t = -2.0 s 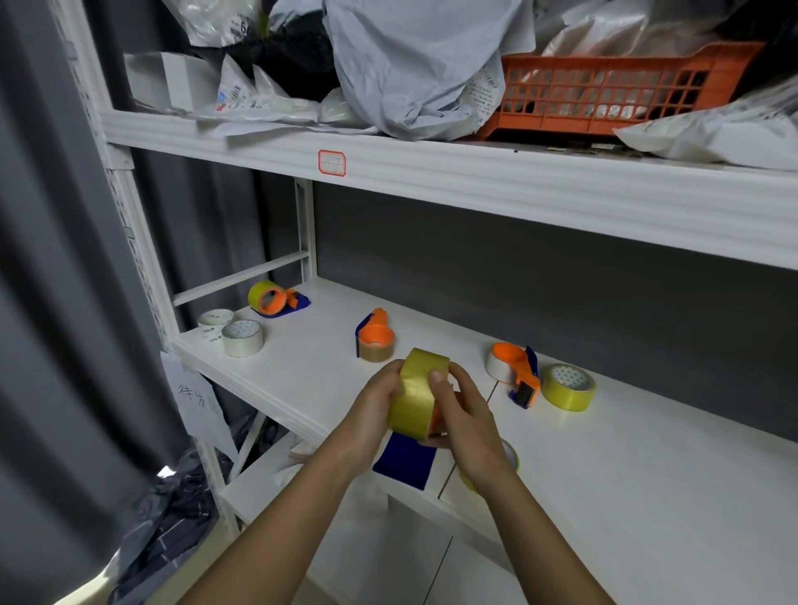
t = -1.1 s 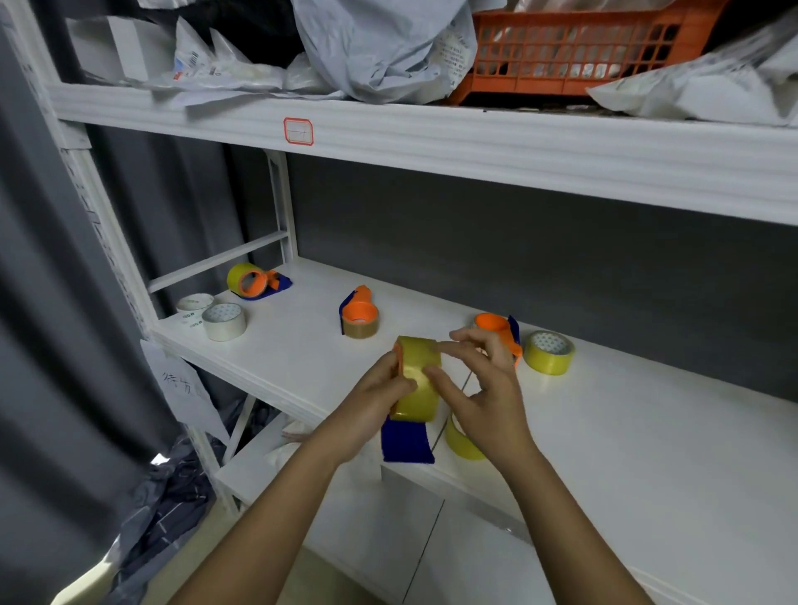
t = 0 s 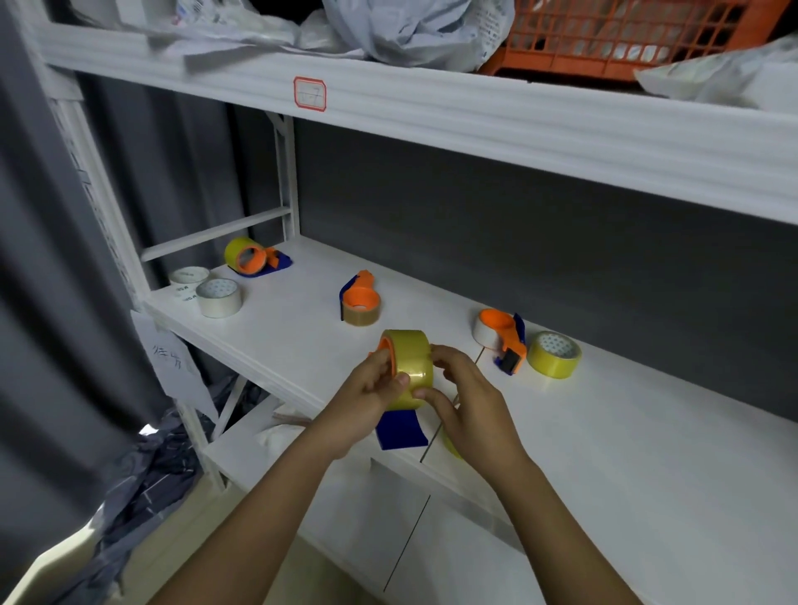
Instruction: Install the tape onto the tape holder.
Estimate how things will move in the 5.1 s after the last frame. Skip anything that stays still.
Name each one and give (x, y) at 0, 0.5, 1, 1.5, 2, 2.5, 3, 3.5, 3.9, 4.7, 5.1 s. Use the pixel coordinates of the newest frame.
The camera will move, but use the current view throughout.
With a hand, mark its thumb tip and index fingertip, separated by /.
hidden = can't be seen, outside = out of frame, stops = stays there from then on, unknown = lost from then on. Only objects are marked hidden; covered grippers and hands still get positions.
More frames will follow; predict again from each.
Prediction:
yellow tape roll: (407, 367) (395, 356) (397, 354) (397, 346) (392, 350) (393, 355) (395, 352) (400, 374) (392, 376) (392, 381) (397, 385)
orange and blue tape dispenser: (400, 423) (392, 413) (386, 411) (376, 404) (377, 408) (380, 413) (386, 408) (382, 426) (372, 422) (385, 418) (387, 426)
left hand: (410, 373)/(408, 347) (398, 356)/(398, 334) (399, 353)/(393, 328) (404, 350)/(404, 327) (398, 350)/(391, 326) (400, 352)/(393, 330) (394, 342)/(385, 325) (397, 374)/(399, 356) (384, 373)/(394, 352) (382, 387)/(391, 362) (395, 390)/(402, 367)
right hand: (418, 386)/(424, 352) (411, 374)/(414, 348) (407, 368)/(414, 347) (408, 367)/(411, 339) (403, 367)/(410, 343) (409, 369)/(417, 362) (404, 364)/(413, 342) (407, 385)/(399, 332) (401, 386)/(388, 360) (401, 379)/(400, 361) (407, 376)/(402, 361)

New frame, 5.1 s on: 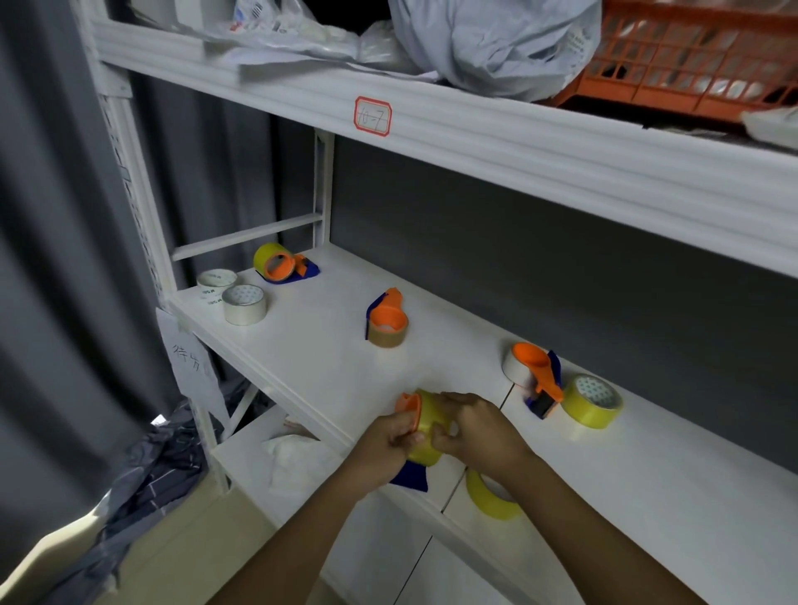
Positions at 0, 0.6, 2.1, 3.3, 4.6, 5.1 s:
yellow tape roll: (425, 427) (432, 437) (419, 428) (417, 445) (407, 463) (410, 458)
orange and blue tape dispenser: (410, 472) (408, 417) (399, 405) (398, 419) (419, 483) (418, 487)
left hand: (422, 433)/(430, 406) (424, 441)/(432, 440) (416, 429)/(428, 419) (412, 446)/(410, 461) (412, 419)/(391, 438) (434, 468)/(418, 433)
right hand: (437, 420)/(432, 400) (427, 438)/(438, 425) (427, 431)/(423, 422) (439, 441)/(431, 444) (446, 448)/(433, 454) (438, 443)/(432, 446)

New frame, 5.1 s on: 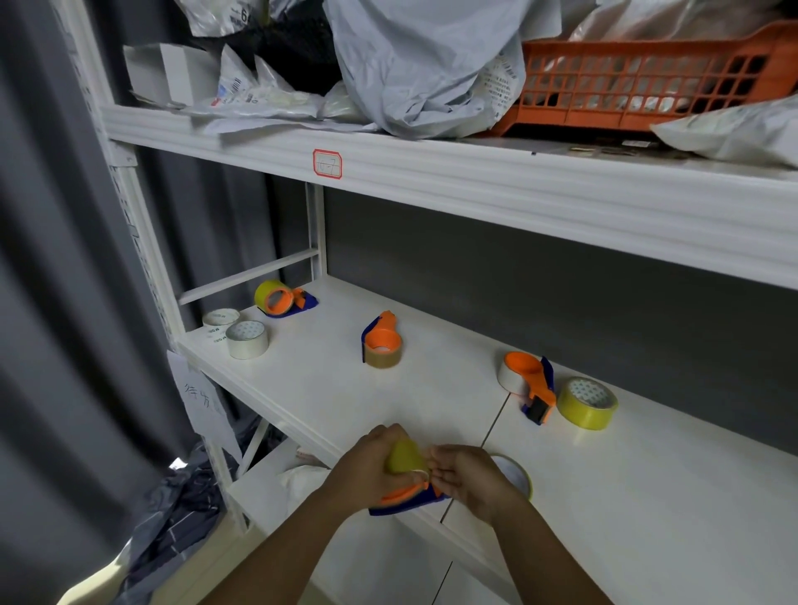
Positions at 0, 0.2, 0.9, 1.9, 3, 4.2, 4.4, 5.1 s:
yellow tape roll: (403, 468) (404, 467) (400, 470) (383, 461) (378, 429) (375, 412) (377, 412) (367, 409)
orange and blue tape dispenser: (411, 495) (413, 493) (425, 479) (420, 420) (414, 416) (407, 396) (409, 394) (401, 392)
left hand: (425, 475)/(409, 444) (426, 478)/(413, 444) (416, 490)/(399, 453) (400, 440)/(406, 441) (404, 412)/(385, 428) (384, 388)/(370, 410) (385, 386)/(375, 410) (371, 381)/(351, 412)
right hand: (430, 452)/(424, 456) (430, 440)/(423, 457) (454, 454)/(451, 466) (449, 392)/(446, 397) (442, 371)/(443, 387) (452, 348)/(453, 360) (461, 351)/(460, 360) (463, 351)/(463, 362)

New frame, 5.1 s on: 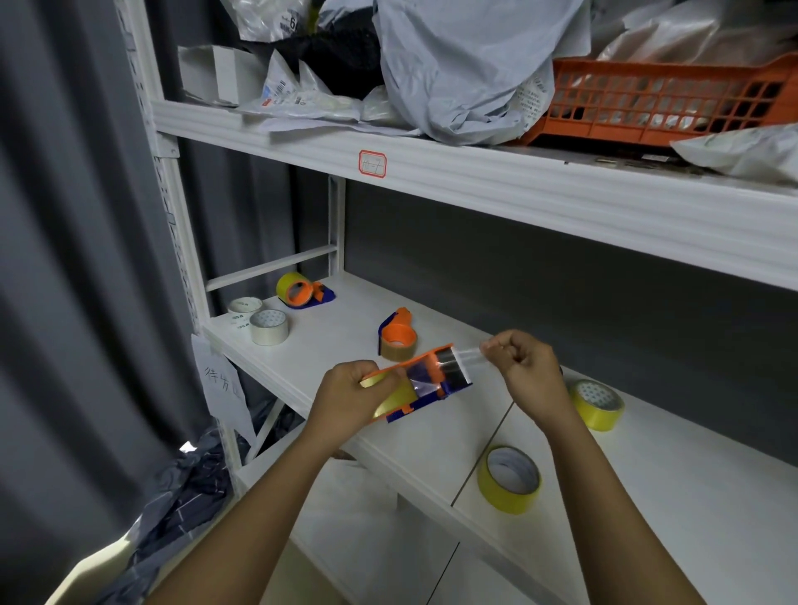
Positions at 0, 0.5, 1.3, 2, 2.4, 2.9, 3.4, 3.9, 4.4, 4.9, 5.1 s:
yellow tape roll: (391, 392) (398, 392) (392, 395) (389, 406) (391, 422) (385, 405) (378, 408) (383, 400) (389, 390) (348, 386) (327, 358)
orange and blue tape dispenser: (424, 378) (435, 377) (432, 373) (424, 376) (424, 388) (418, 374) (413, 374) (393, 351) (400, 346) (353, 361) (336, 342)
left hand: (397, 366)/(376, 394) (402, 366)/(382, 398) (393, 362)/(381, 384) (387, 357)/(384, 377) (389, 371)/(394, 382) (381, 357)/(380, 378) (373, 362)/(373, 380) (366, 349)/(379, 361) (368, 347)/(396, 367) (303, 371)/(312, 371) (273, 358)/(282, 354)
right hand: (484, 342)/(484, 353) (499, 355)/(502, 372) (492, 339)/(482, 348) (481, 341)/(475, 348) (454, 383)/(436, 386) (459, 334)/(451, 350) (456, 345)/(451, 341) (427, 391)/(424, 396) (387, 387)/(395, 367) (346, 369)/(344, 377) (327, 341)/(329, 355)

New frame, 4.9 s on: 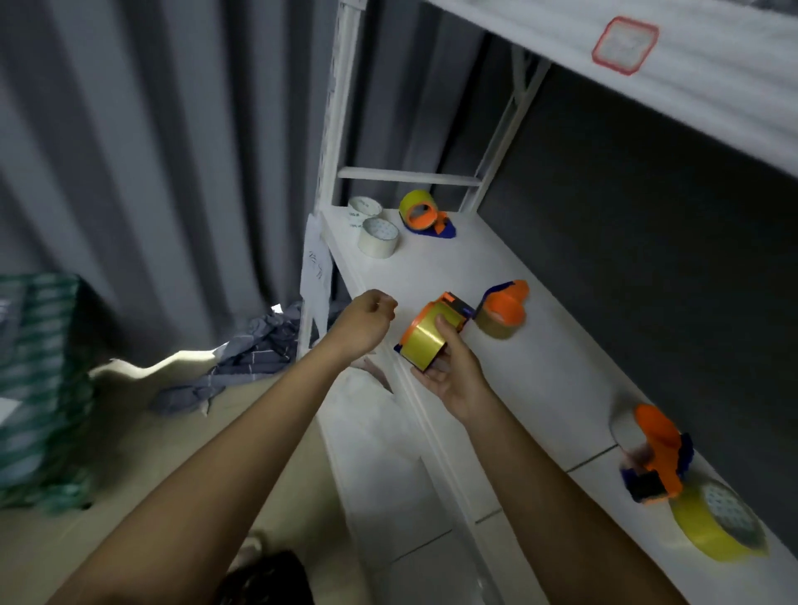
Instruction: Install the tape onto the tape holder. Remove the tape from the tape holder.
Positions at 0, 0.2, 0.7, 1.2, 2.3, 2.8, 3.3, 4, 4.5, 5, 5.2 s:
yellow tape roll: (426, 337) (419, 297) (428, 234) stops
orange and blue tape dispenser: (444, 313) (436, 285) (431, 245) (437, 238) (443, 241) stops
orange and blue tape dispenser: (504, 303) (504, 303) (504, 303) (504, 303) (444, 289) (394, 312) (415, 299) (428, 301) (439, 292) (436, 295) (439, 301)
brown tape roll: (497, 321) (497, 321) (497, 321) (497, 321) (459, 280) (426, 285) (444, 267) (452, 263) (455, 245) (452, 251) (452, 256)
left hand: (389, 299)/(397, 303) (366, 270)/(376, 271) (361, 197)/(371, 205) (375, 194)/(386, 201) (440, 263)/(459, 219) (435, 258)/(447, 249) (444, 228)/(448, 239) (454, 244)/(465, 237) (453, 215)/(467, 208) (448, 221)/(461, 215) (447, 222)/(453, 217)
right hand: (433, 319)/(427, 325) (426, 278)/(422, 293) (436, 216)/(437, 236) (436, 213)/(446, 241) (480, 256)/(462, 258) (460, 247)/(451, 247) (465, 261)/(463, 246) (470, 250)/(471, 234) (466, 249)/(480, 227) (464, 263)/(483, 229) (470, 264)/(485, 236)

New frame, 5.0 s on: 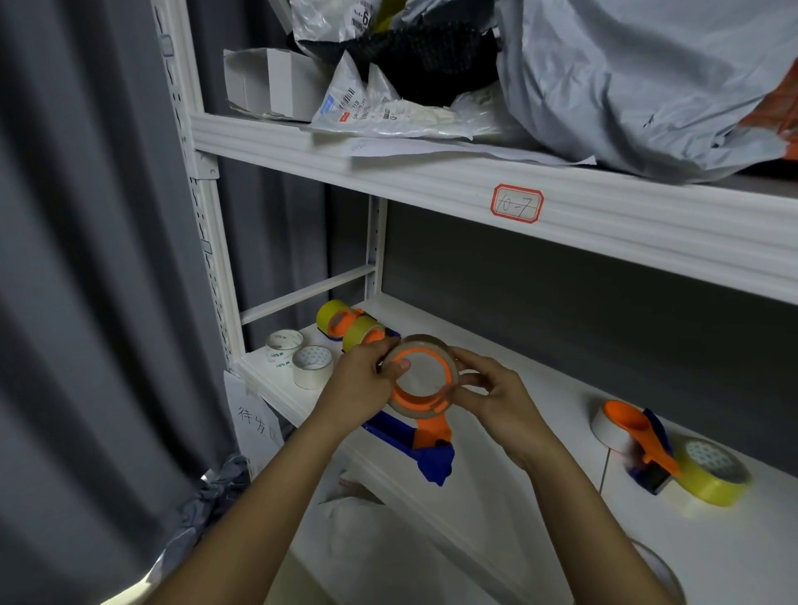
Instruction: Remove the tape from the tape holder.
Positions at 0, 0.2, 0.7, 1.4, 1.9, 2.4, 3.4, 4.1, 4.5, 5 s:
orange and blue tape dispenser: (421, 420) (425, 422) (419, 429) (406, 430) (402, 457) (360, 478) (202, 410) (216, 415) (254, 414) (401, 463)
brown tape roll: (420, 375) (420, 377) (406, 382) (396, 387) (407, 416) (378, 435) (375, 392) (341, 386) (345, 393) (345, 393)
left hand: (406, 353)/(412, 340) (404, 353)/(404, 342) (386, 360)/(390, 363) (366, 376)/(372, 368) (391, 377)/(388, 401) (362, 387)/(377, 401) (187, 365)/(215, 375) (210, 370)/(214, 379) (247, 368)/(257, 378) (394, 397)/(406, 416)
right hand: (440, 386)/(442, 348) (443, 380)/(442, 348) (422, 402)/(433, 353) (404, 404)/(415, 354) (426, 419)/(422, 392) (375, 397)/(381, 383) (378, 359)/(384, 359) (312, 391)/(352, 365) (329, 431)/(361, 399) (475, 514)/(468, 487)

